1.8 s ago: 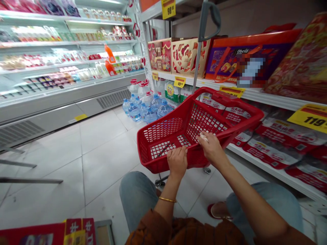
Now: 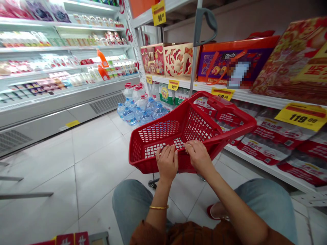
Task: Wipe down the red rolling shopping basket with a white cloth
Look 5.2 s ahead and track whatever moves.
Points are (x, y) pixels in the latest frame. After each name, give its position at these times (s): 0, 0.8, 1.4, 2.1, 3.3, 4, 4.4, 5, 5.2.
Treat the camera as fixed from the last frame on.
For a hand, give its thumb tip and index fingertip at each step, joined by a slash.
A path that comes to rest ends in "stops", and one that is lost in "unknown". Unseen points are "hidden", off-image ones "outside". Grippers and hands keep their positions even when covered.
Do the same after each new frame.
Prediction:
red rolling shopping basket: (185, 134) (185, 136) (184, 136) (183, 136) (181, 138) stops
left hand: (176, 152)/(177, 145) (189, 151)/(189, 145) (188, 150)/(189, 147) (186, 150)/(188, 148) (176, 150)/(178, 146) (196, 149)/(198, 147) (195, 149)/(198, 146) stops
right hand: (189, 149)/(182, 145) (204, 146)/(196, 141) (197, 149)/(191, 143) (199, 147)/(194, 142) (196, 149)/(193, 143) (204, 148)/(199, 143) (214, 144)/(209, 138) (196, 152)/(190, 147) (201, 150)/(196, 145)

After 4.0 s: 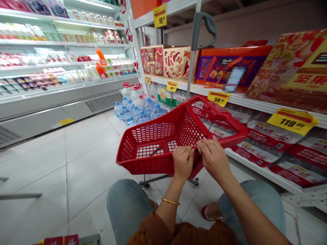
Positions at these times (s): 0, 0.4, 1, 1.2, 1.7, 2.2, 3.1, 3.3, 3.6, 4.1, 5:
small white cloth: hidden (210, 147) (210, 148) (211, 148) (211, 149) (212, 149) (213, 150) (209, 153) (204, 156) (204, 154) (219, 153)
left hand: (193, 150)/(195, 147) (193, 149)/(195, 147) (190, 150)/(193, 151) (190, 151)/(193, 149) (190, 151)/(193, 149) (190, 151)/(193, 150) (183, 151)/(187, 151) (179, 151)/(183, 152) (174, 151)/(178, 152) (200, 151)/(205, 146) (200, 153)/(204, 149)
right hand: (201, 149)/(196, 143) (210, 145)/(206, 139) (193, 152)/(188, 147) (198, 150)/(193, 145) (213, 146)/(208, 140) (195, 153)/(190, 148) (215, 147)/(211, 141) (210, 150)/(207, 143) (205, 153)/(201, 146) (207, 153)/(202, 146) (221, 149)/(216, 142)

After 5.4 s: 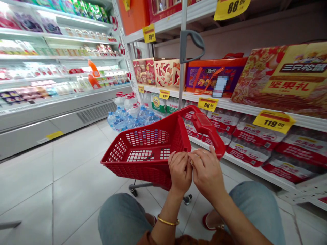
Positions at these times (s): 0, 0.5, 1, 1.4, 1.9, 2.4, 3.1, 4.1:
small white cloth: (192, 162) (201, 160) (207, 157) (189, 162) (210, 157) (201, 165) (193, 168) (205, 155)
left hand: (189, 159)/(194, 158) (189, 159)/(193, 155) (188, 157)/(193, 155) (186, 159)/(191, 159) (184, 158)/(189, 156) (174, 159)/(179, 159) (186, 167)/(192, 161) (186, 166)/(191, 163)
right hand: (194, 160)/(189, 155) (202, 155)/(197, 149) (207, 153)/(203, 148) (191, 160)/(185, 154) (211, 153)/(205, 147) (203, 160)/(196, 153) (192, 168)/(186, 160) (200, 152)/(196, 149)

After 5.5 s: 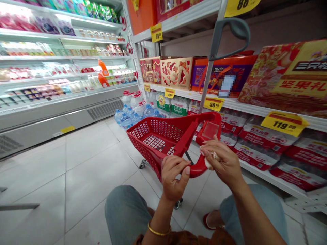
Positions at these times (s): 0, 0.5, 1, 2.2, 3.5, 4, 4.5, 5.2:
small white cloth: (211, 159) (195, 171) (196, 171) (189, 166) (194, 153) (182, 169) (188, 158) (193, 150)
left hand: (187, 168)/(191, 164) (186, 169)/(191, 168) (186, 169)/(190, 169) (162, 166)/(168, 163) (175, 168)/(178, 163) (174, 168)/(178, 165) (174, 168)/(178, 163) (161, 169)/(166, 166)
right hand: (204, 153)/(200, 152) (189, 168)/(186, 165) (188, 169)/(185, 166) (181, 178)/(179, 155) (191, 153)/(186, 146) (178, 168)/(173, 161) (187, 158)/(181, 151) (189, 150)/(184, 144)

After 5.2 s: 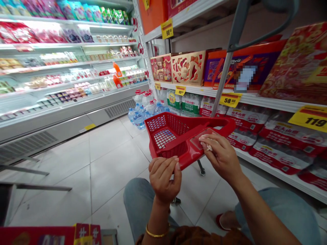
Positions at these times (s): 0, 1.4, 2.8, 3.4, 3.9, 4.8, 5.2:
red rolling shopping basket: (184, 138) (177, 137) (176, 137) (172, 138) stops
small white cloth: (208, 146) (203, 141) (202, 141) (195, 147) (193, 154) (199, 158) (196, 160)
left hand: (176, 163)/(181, 161) (181, 157)/(183, 149) (179, 157)/(182, 150) (164, 158)/(168, 152) (186, 158)/(190, 149) (188, 159)/(192, 153) (186, 160)/(190, 154)
right hand: (204, 146)/(199, 140) (199, 142)/(195, 136) (199, 142)/(195, 136) (193, 147)/(190, 139) (191, 154)/(188, 144) (197, 156)/(191, 147) (192, 158)/(189, 149)

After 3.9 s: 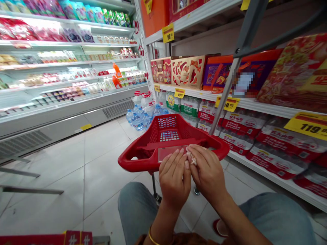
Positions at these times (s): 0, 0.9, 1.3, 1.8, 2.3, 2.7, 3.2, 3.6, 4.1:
small white cloth: (193, 159) (199, 163) (196, 166) (211, 164) (195, 168) (216, 160) (216, 159) (202, 168) (201, 173)
left hand: (185, 163)/(189, 154) (187, 164)/(191, 158) (186, 165)/(190, 159) (187, 164)/(190, 159) (184, 165)/(189, 159) (187, 164)/(190, 159) (178, 161)/(182, 157) (164, 155)/(167, 152) (189, 164)/(195, 157)
right hand: (190, 159)/(187, 148) (196, 161)/(191, 152) (192, 163)/(189, 153) (205, 159)/(204, 152) (189, 164)/(186, 155) (210, 156)/(208, 151) (210, 155)/(207, 149) (197, 163)/(195, 155) (195, 167)/(191, 158)

